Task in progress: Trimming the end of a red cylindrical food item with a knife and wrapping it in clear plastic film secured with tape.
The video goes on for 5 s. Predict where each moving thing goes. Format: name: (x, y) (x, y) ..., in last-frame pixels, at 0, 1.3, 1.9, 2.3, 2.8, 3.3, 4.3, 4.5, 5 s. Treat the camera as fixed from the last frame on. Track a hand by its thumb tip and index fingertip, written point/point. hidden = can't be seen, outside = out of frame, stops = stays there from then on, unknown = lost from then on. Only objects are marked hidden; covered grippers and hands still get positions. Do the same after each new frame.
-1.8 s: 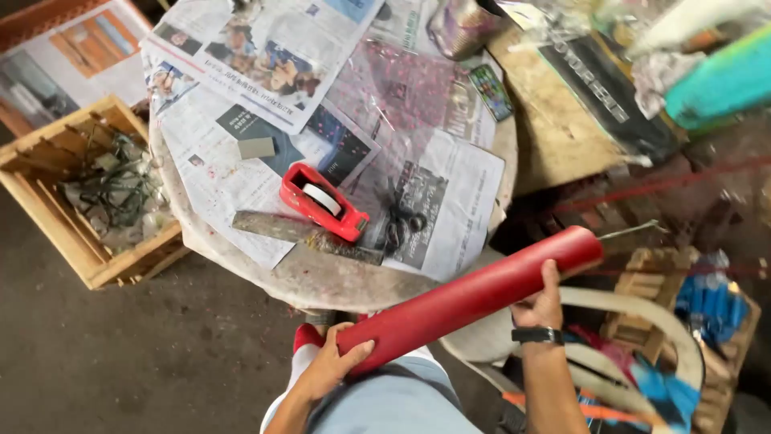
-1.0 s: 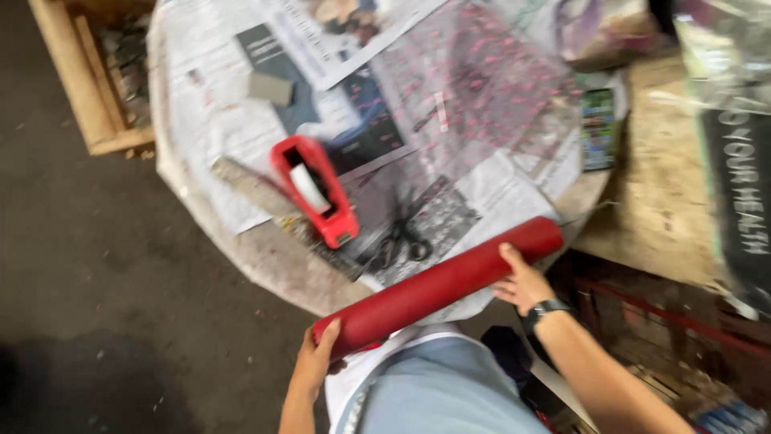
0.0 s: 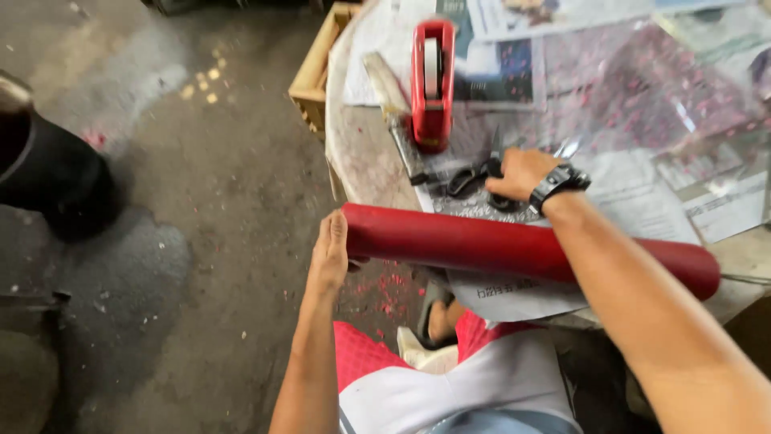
long red cylinder: (524, 250) (508, 251) (523, 254) (506, 247) (509, 245) (503, 251) (462, 267) (465, 267) (466, 262)
long worn knife: (395, 118) (265, 154) (217, 271) (288, 278) (330, 291) (310, 267) (382, 263) (386, 265) (389, 261)
left hand: (335, 211)/(345, 213) (338, 264)/(313, 207) (300, 309)/(291, 298) (303, 357)/(292, 364) (336, 367)/(332, 359) (323, 355)/(304, 334) (363, 366)/(355, 355) (364, 364)/(357, 354) (367, 354)/(357, 339)
right hand: (481, 184)/(509, 178) (473, 159)/(482, 147) (404, 269)/(406, 206) (433, 276)/(384, 222) (443, 280)/(384, 232) (370, 292)/(343, 232) (366, 290)/(332, 244) (368, 292)/(338, 245) (365, 286)/(347, 232)

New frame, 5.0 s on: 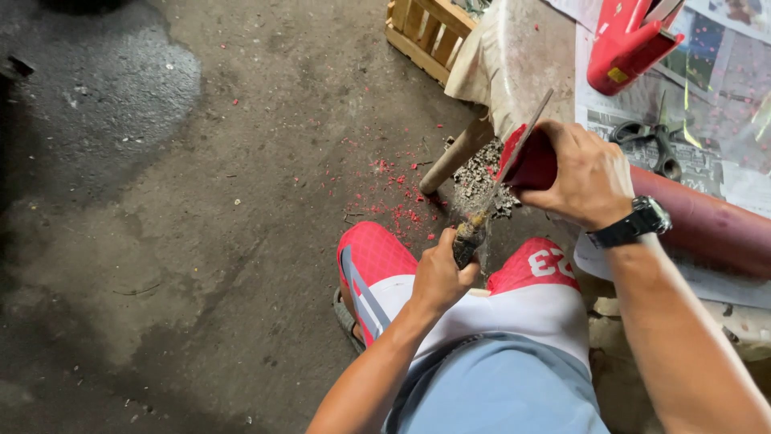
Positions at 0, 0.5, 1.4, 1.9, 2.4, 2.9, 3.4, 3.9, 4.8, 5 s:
long red cylinder: (675, 211) (689, 202) (677, 201) (657, 192) (654, 188) (653, 195) (642, 201) (644, 210) (702, 191) (706, 187)
long worn knife: (496, 187) (511, 179) (514, 177) (502, 181) (509, 181) (496, 180) (516, 179) (494, 190) (490, 165) (508, 164)
left hand: (470, 264)/(459, 246) (492, 253)/(478, 244) (496, 249)/(478, 237) (482, 255)/(467, 236) (486, 258)/(467, 236) (473, 257)/(457, 239) (484, 260)/(467, 240) (482, 262)/(464, 249) (483, 233)/(465, 228) (494, 233)/(475, 227)
right hand: (522, 194)/(541, 126) (524, 189)/(533, 124) (516, 196)/(540, 141) (529, 194)/(540, 128) (523, 196)/(546, 139) (522, 200)/(541, 133) (511, 196)/(548, 153) (515, 201)/(541, 145) (529, 174)/(530, 115) (531, 162)/(532, 120)

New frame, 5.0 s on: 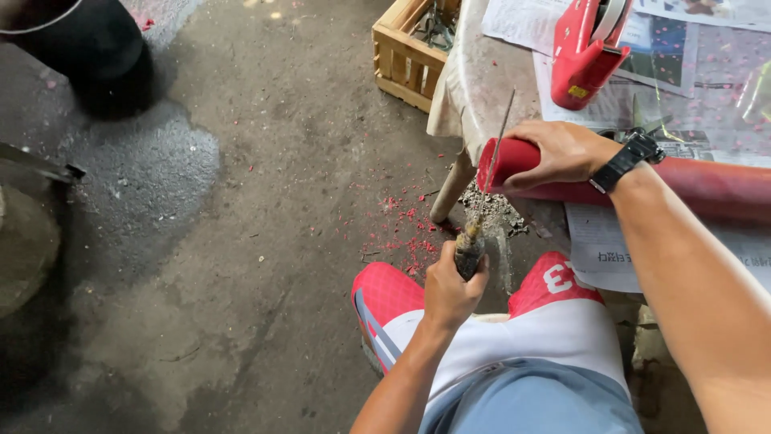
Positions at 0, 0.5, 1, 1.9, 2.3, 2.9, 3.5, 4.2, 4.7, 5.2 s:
long red cylinder: (681, 183) (682, 182) (683, 182) (689, 173) (681, 170) (678, 170) (683, 169) (680, 174) (685, 174) (759, 177)
long worn knife: (484, 193) (471, 193) (476, 195) (474, 187) (476, 185) (476, 183) (475, 189) (474, 202) (477, 200) (460, 192)
left hand: (484, 260)/(466, 257) (480, 258)/(461, 257) (482, 264)/(467, 258) (482, 247)/(467, 245) (482, 246)/(469, 237) (482, 241)/(465, 242) (479, 246)/(460, 247) (476, 262)/(460, 259) (484, 261)/(467, 255) (472, 256)/(461, 249)
right hand: (504, 188)/(500, 148) (508, 188)/(502, 142) (508, 183)/(500, 143) (514, 159)/(504, 143) (515, 157)/(505, 144) (517, 157)/(506, 144) (518, 155)/(508, 143) (515, 168)/(505, 138) (512, 181)/(504, 137) (561, 188)/(566, 136)

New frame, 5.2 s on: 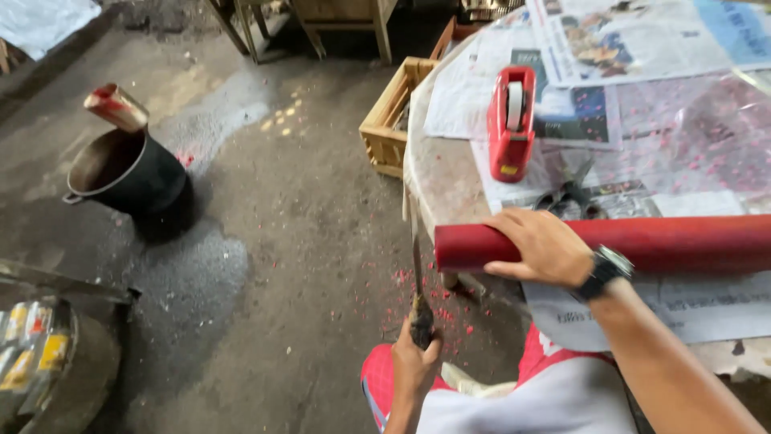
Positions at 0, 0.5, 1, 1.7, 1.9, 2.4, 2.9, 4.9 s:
long red cylinder: (626, 245) (615, 242) (611, 252) (629, 245) (623, 239) (621, 238) (640, 227) (640, 227)
long worn knife: (418, 277) (400, 247) (467, 106) (476, 113) stops
clear plastic film with pink dots: (699, 139) (699, 139) (699, 139) (727, 164) (711, 159) (696, 129) (591, 201) (417, 232)
left hand: (437, 335)/(429, 329) (431, 295)/(417, 292) (466, 133)/(447, 119) (573, 270)/(540, 214) (575, 266)/(539, 213) (572, 261)/(536, 209) (526, 219)/(535, 212) (257, 308)/(263, 310)
right hand: (486, 268)/(484, 223) (613, 277)/(655, 214) (623, 294)/(678, 225) (707, 179)/(725, 151) (715, 172)/(698, 152) outside (635, 197)/(638, 212) (740, 63)/(735, 66)

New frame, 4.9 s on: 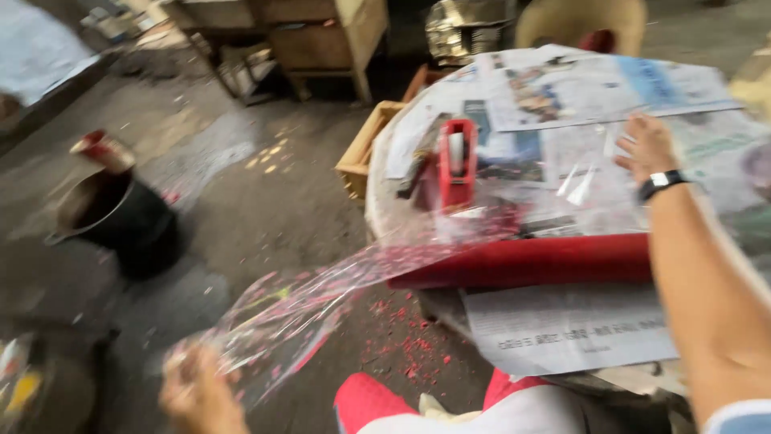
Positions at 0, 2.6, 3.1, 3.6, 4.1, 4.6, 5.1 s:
clear plastic film with pink dots: (385, 265) (405, 268) (453, 231) (512, 227) (548, 209) (549, 212) (554, 208)
right hand: (629, 119)/(630, 120) (586, 171)/(599, 170) (478, 233)/(487, 232) (719, 204)/(700, 224) outside (743, 272)/(729, 283) (760, 245)/(758, 222)

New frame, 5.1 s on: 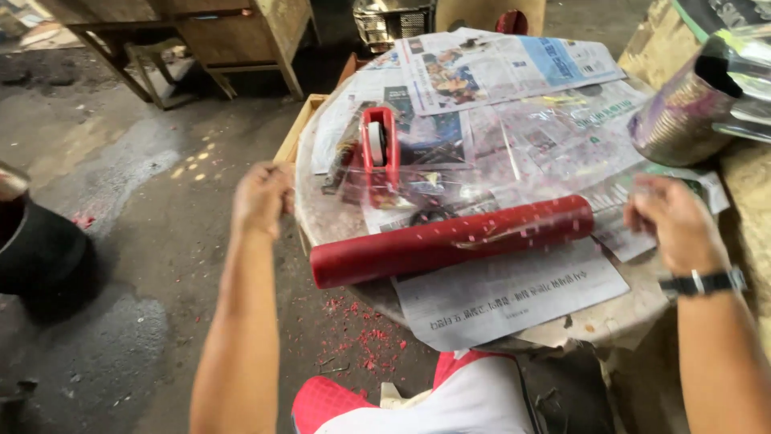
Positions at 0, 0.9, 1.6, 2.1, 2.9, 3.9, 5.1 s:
clear plastic film with pink dots: (464, 187) (454, 195) (453, 206) (457, 202) (458, 208) (456, 211) (457, 195)
left hand: (287, 170)/(287, 170) (287, 257)/(282, 244) (298, 274)/(300, 278) (311, 272)/(312, 266) (305, 261)/(306, 262) (312, 261)/(304, 271) (403, 250)/(377, 217)
right hand: (639, 199)/(636, 178) (597, 193)/(605, 177) (597, 226)/(599, 225) (598, 225)/(605, 220) (604, 241)/(607, 242) (608, 244)/(613, 240) (474, 227)/(475, 204)

